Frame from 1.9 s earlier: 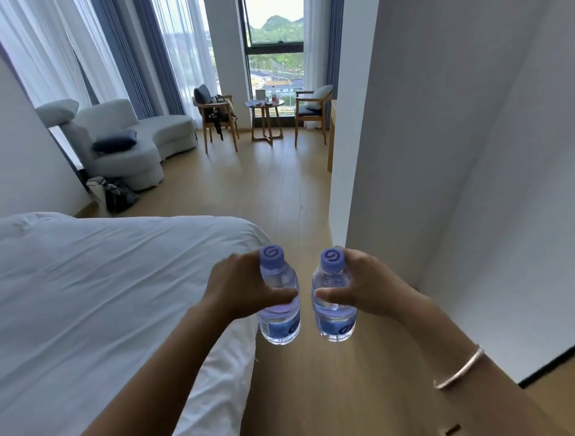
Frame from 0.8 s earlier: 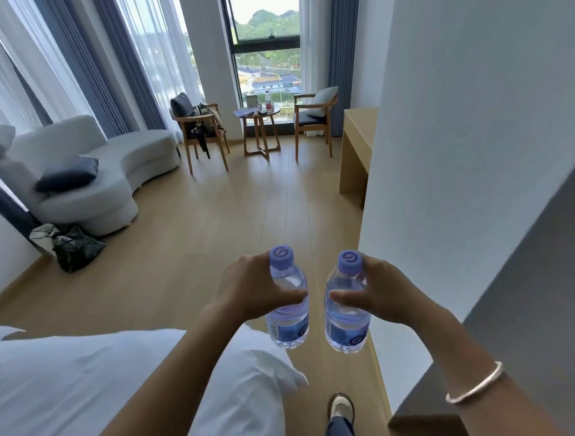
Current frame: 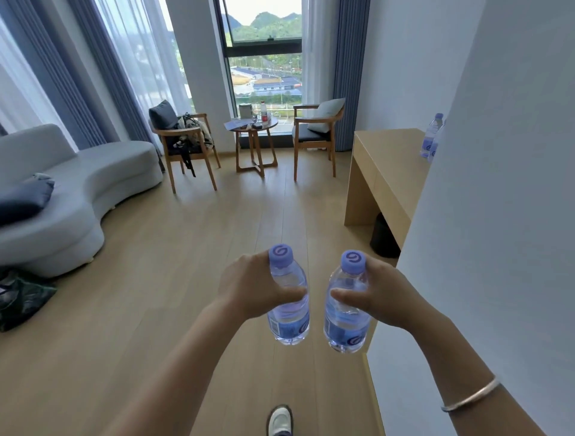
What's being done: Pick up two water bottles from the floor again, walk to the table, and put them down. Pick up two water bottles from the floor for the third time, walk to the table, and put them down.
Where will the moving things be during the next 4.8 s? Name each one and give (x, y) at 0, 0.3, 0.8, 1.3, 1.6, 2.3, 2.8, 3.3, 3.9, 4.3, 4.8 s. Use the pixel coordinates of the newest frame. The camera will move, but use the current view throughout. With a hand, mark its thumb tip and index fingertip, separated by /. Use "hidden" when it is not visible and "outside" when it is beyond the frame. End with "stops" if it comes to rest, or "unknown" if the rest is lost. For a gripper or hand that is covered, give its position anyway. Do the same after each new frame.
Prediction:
clear water bottle with blue cap and label: (287, 295) (276, 216) (299, 166) (348, 133) (368, 130) (405, 122) (409, 127) (406, 129) (406, 129) hidden hidden
clear water bottle with blue cap and label: (348, 302) (321, 221) (333, 169) (375, 140) (394, 135) (416, 135) (420, 137) (420, 141) (420, 141) hidden hidden
left hand: (303, 287)/(274, 280) (287, 212)/(272, 206) (305, 164)/(296, 161) (354, 132)/(349, 130) (374, 130)/(367, 127) (408, 125)/(409, 122) (413, 130)/(414, 127) (421, 121)/(432, 109) (405, 145)/(421, 143) (348, 189)/(362, 194) (334, 267)/(343, 283)
right hand: (327, 289)/(339, 275) (311, 211)/(320, 206) (328, 164)/(335, 159) (371, 134)/(378, 133) (391, 129)/(396, 129) (414, 130)/(421, 132) (418, 134)/(425, 133) (417, 140)/(437, 140) (398, 167)/(410, 174) (332, 206)/(336, 217) (306, 274)/(302, 294)

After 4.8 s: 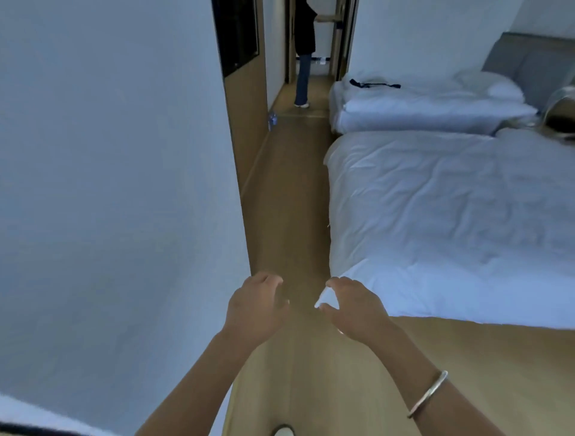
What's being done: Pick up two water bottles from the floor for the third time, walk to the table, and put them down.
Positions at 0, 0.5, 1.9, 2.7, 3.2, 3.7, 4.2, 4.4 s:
left hand: (288, 293)/(283, 276) (278, 196)/(275, 187) (282, 97)/(280, 96) (295, 81)/(293, 80) (295, 78)/(293, 78) (291, 71)/(289, 71) (296, 67)/(294, 68) (295, 65)/(294, 66)
right hand: (319, 297)/(325, 281) (307, 195)/(314, 189) (298, 104)/(300, 105) (308, 83)/(310, 83) (305, 78)/(306, 78) (299, 71)/(301, 71) (303, 67)/(304, 68) (304, 65)/(305, 65)

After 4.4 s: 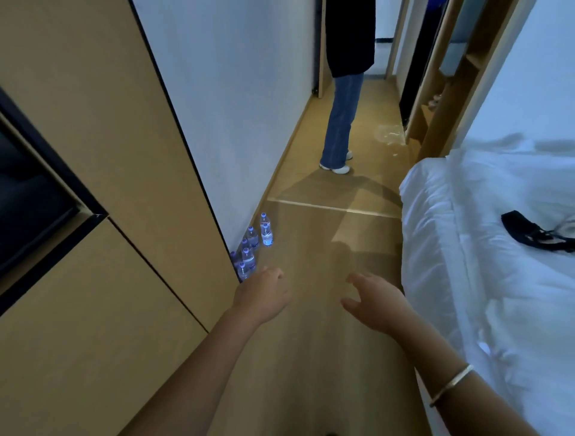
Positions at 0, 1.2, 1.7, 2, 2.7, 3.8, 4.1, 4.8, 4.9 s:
clear water bottle with blue cap and label: (267, 233) (267, 233) (267, 233) (267, 233) (267, 233) (270, 218) (271, 201) (333, 239) (350, 253)
clear water bottle with blue cap and label: hidden (265, 224) (265, 224) (265, 224) (265, 224) (271, 209) (270, 194) (296, 231) (306, 243)
left hand: (285, 287)/(281, 277) (261, 171)/(256, 171) (271, 184)/(262, 187) (274, 214)/(265, 218) (274, 234)/(260, 236) (275, 214)/(266, 220) (276, 196)/(268, 205) (326, 233)/(339, 246) (338, 245)/(352, 263)
right hand: (337, 293)/(343, 273) (282, 154)/(283, 152) (282, 159)/(281, 162) (277, 194)/(276, 195) (269, 224)/(261, 217) (273, 206)/(262, 208) (275, 188)/(262, 193) (308, 217)/(293, 228) (318, 227)/(303, 241)

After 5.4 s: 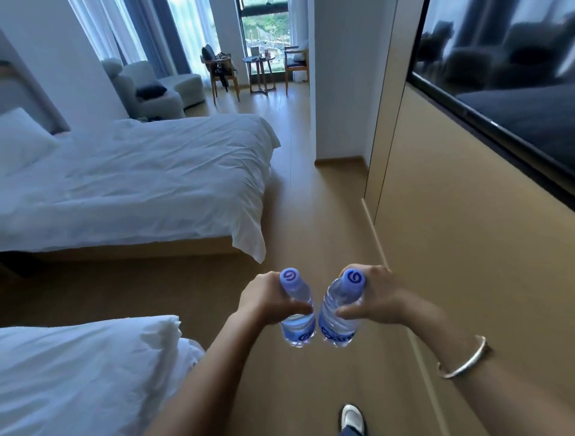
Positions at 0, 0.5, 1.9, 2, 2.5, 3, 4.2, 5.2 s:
clear water bottle with blue cap and label: (296, 308) (299, 200) (273, 110) (274, 105) (272, 93) (266, 82) (274, 70) (292, 59)
clear water bottle with blue cap and label: (342, 307) (333, 181) (289, 95) (290, 91) (284, 81) (275, 69) (281, 60) (296, 48)
left hand: (311, 306)/(293, 299) (311, 190)/(298, 191) (278, 98)/(270, 97) (279, 94)/(272, 93) (276, 81)/(269, 79) (268, 69)/(263, 70) (275, 57)/(270, 55) (290, 45)/(287, 44)
right hand: (337, 313)/(344, 292) (329, 181)/(334, 173) (285, 93)/(288, 88) (286, 88)/(290, 84) (281, 78)/(283, 73) (271, 66)/(276, 62) (279, 55)/(282, 53) (293, 43)/(296, 41)

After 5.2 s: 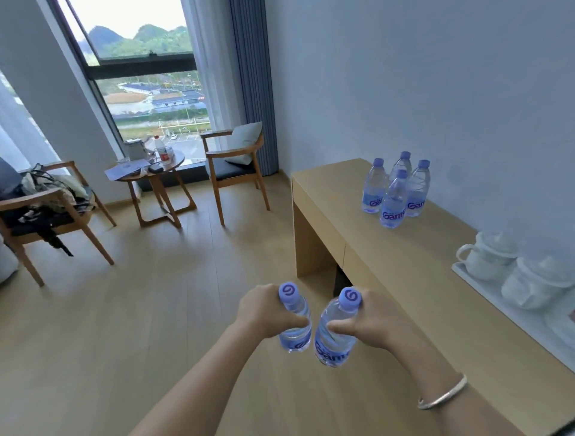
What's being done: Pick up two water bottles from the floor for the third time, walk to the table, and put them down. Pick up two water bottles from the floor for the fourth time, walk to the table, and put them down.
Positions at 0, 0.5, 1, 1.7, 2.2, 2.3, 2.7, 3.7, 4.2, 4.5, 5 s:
clear water bottle with blue cap and label: (293, 317) (327, 240) (352, 213) (363, 216) (356, 209) (356, 209) (356, 209) hidden hidden hidden hidden
clear water bottle with blue cap and label: (338, 327) (353, 232) (363, 201) (369, 204) (367, 202) (367, 202) (367, 202) hidden hidden hidden hidden
left hand: (304, 316)/(279, 312) (331, 217)/(314, 210) (347, 184)/(337, 178) (359, 183)/(349, 180) (355, 215)/(349, 213) (371, 225)/(366, 222) (419, 360)/(422, 351) unknown
right hand: (331, 325)/(353, 316) (346, 218)/(363, 218) (355, 180)/(363, 186) (357, 181)/(372, 180) (372, 208)/(390, 212) (383, 221)/(399, 224) (433, 385)/(447, 397) unknown

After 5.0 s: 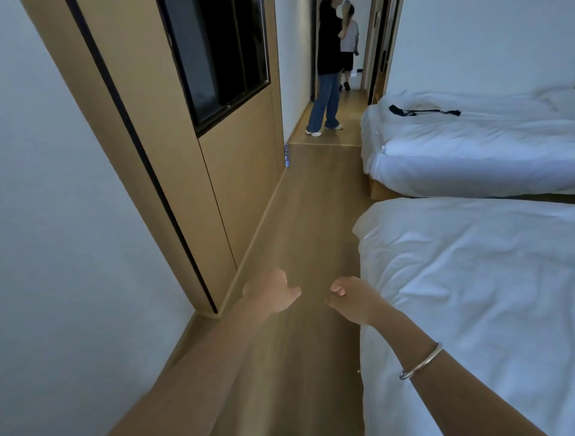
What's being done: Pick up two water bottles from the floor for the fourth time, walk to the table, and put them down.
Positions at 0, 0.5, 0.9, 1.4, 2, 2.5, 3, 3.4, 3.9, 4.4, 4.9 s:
left hand: (295, 287)/(281, 295) (290, 195)/(282, 201) (294, 170)/(286, 174) (311, 137)/(304, 142) (313, 111)/(308, 114) (309, 97)/(303, 101) (313, 96)/(311, 98) (309, 97)/(307, 98) (297, 95)/(295, 98) (290, 98)/(288, 100) (291, 112)/(288, 115)
right hand: (327, 295)/(329, 288) (316, 204)/(317, 205) (312, 172)/(314, 174) (328, 138)/(329, 141) (324, 112)/(325, 114) (319, 97)/(320, 99) (323, 93)/(324, 95) (318, 95)/(319, 97) (305, 92)/(305, 94) (297, 94)/(297, 97) (296, 106)/(296, 109)

